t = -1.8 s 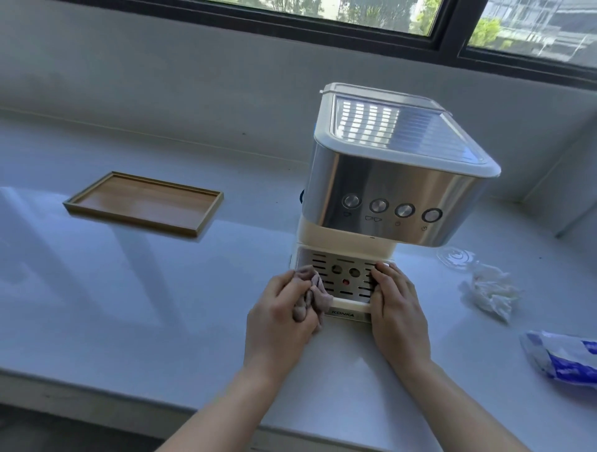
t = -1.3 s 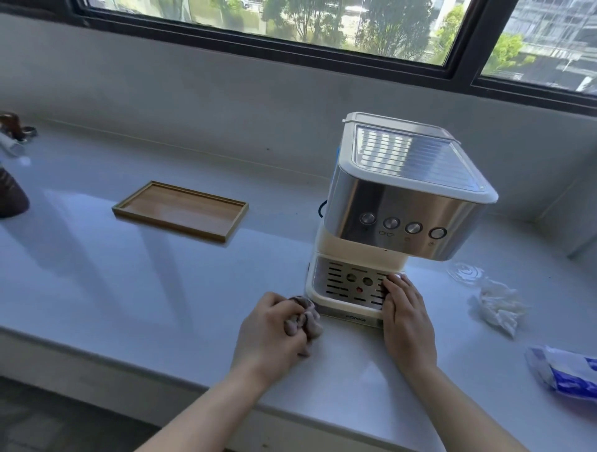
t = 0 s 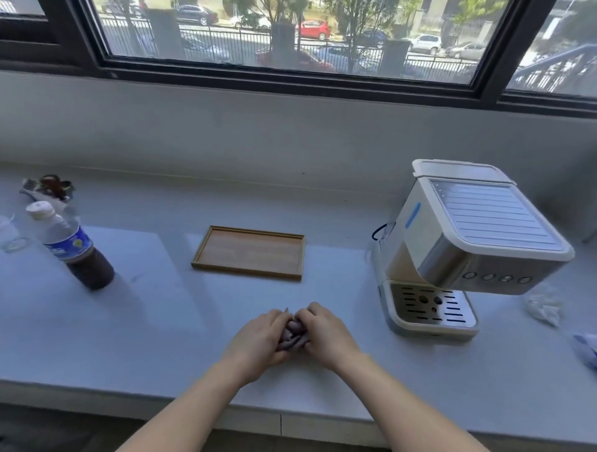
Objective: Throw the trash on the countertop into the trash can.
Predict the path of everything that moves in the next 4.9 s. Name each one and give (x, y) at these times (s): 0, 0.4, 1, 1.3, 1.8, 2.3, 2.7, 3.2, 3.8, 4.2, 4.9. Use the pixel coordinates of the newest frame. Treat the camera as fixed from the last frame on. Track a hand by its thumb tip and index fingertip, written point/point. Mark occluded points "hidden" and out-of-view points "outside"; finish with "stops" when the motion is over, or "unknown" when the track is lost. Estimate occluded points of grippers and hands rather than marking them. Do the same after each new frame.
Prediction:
gray-purple cloth: (293, 336) (297, 339) (273, 322) stops
large crumpled white tissue: (544, 307) (544, 307) (544, 307) (544, 307) (544, 307) (544, 307) (544, 307) (552, 315) (543, 323) (564, 353) outside
blue and white plastic packet: (587, 351) (587, 351) (587, 351) (587, 351) (587, 351) (587, 351) (581, 352) (556, 350) (562, 358) (583, 387) outside
left hand: (289, 349)/(291, 318) (299, 356)/(293, 310) (347, 366)/(333, 317) (434, 407)/(414, 346) (591, 446)/(564, 377) outside/(589, 338) (573, 338)/(566, 320) (557, 321)/(554, 308) (555, 324)/(553, 329) (595, 368)/(592, 369) outside
right hand: (308, 335)/(302, 324) (313, 349)/(298, 318) (377, 363)/(371, 327) (471, 407)/(461, 364) outside outside outside outside outside outside outside

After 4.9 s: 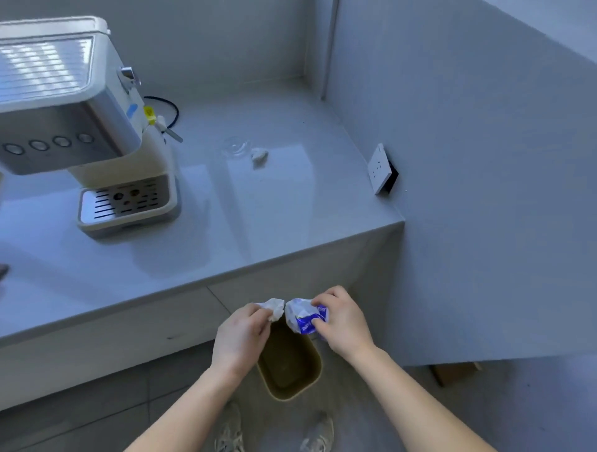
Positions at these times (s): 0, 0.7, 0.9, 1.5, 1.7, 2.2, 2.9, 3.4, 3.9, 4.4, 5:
large crumpled white tissue: (272, 308) (271, 348) stops
blue and white plastic packet: (305, 316) (296, 352) (295, 359) (287, 352) stops
small white tissue scrap: (259, 156) (259, 156) (259, 156) (259, 156) (259, 156) (259, 156) (259, 156) (259, 156) (257, 154) (260, 163) (268, 169)
clear plastic cup lid: (236, 147) (236, 147) (236, 147) (236, 147) (236, 147) (236, 147) (236, 147) (236, 147) (236, 147) (238, 153) (240, 160)
left hand: (264, 325)/(269, 321) (266, 349)/(267, 342) (268, 351)/(269, 342) (268, 351)/(272, 343) (269, 348)/(272, 338) (269, 345)/(273, 329) (251, 266)/(256, 252) (226, 190)/(232, 181) (235, 157)/(227, 141) (241, 153)/(245, 132) (241, 170)/(241, 151)
right hand: (316, 315)/(313, 303) (297, 345)/(298, 339) (298, 352)/(298, 345) (294, 356)/(296, 350) (293, 351)/(294, 343) (296, 340)/(300, 327) (312, 260)/(311, 243) (277, 196)/(280, 182) (258, 148)/(262, 147) (265, 154)/(266, 162) (272, 161)/(270, 163)

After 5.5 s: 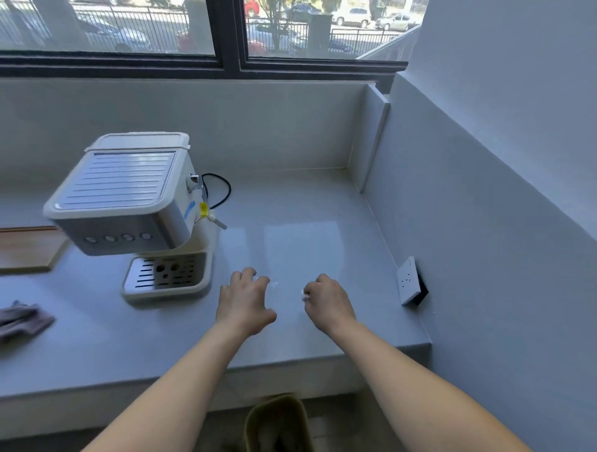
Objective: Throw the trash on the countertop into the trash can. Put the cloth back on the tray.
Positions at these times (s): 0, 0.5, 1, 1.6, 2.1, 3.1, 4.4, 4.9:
small white tissue scrap: (305, 297) (306, 351) (291, 441) outside outside (287, 446) hidden hidden
clear plastic cup lid: (267, 288) (264, 336) (248, 444) outside outside (274, 443) hidden hidden
left hand: (269, 310)/(266, 280) (267, 371)/(266, 330) outside/(248, 430) outside/(263, 450) outside/(277, 437) outside/(272, 428) (218, 398)/(198, 338) (65, 404)/(15, 324)
right hand: (312, 293)/(307, 292) (308, 351)/(307, 343) (291, 441)/(290, 428) outside outside/(294, 449) (299, 448)/(297, 440) (304, 361)/(294, 322) (154, 354)/(154, 303)

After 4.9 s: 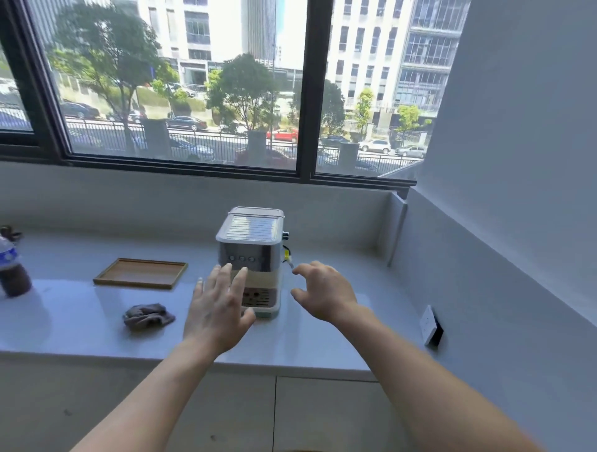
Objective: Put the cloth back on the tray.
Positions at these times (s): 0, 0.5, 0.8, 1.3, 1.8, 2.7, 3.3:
gray-purple cloth: (147, 317) (147, 317) (147, 317) (147, 317) (141, 313) (139, 281) (137, 260)
left hand: (251, 307)/(241, 266) (129, 304)/(124, 267) (109, 302)/(102, 271) (124, 312)/(126, 288) (134, 322)/(142, 302) (126, 287)/(136, 279) (129, 263)/(136, 257)
right hand: (296, 287)/(293, 268) (186, 284)/(191, 266) (161, 285)/(165, 270) (155, 298)/(155, 285) (150, 316)/(150, 308) (149, 281)/(146, 280) (145, 261)/(142, 259)

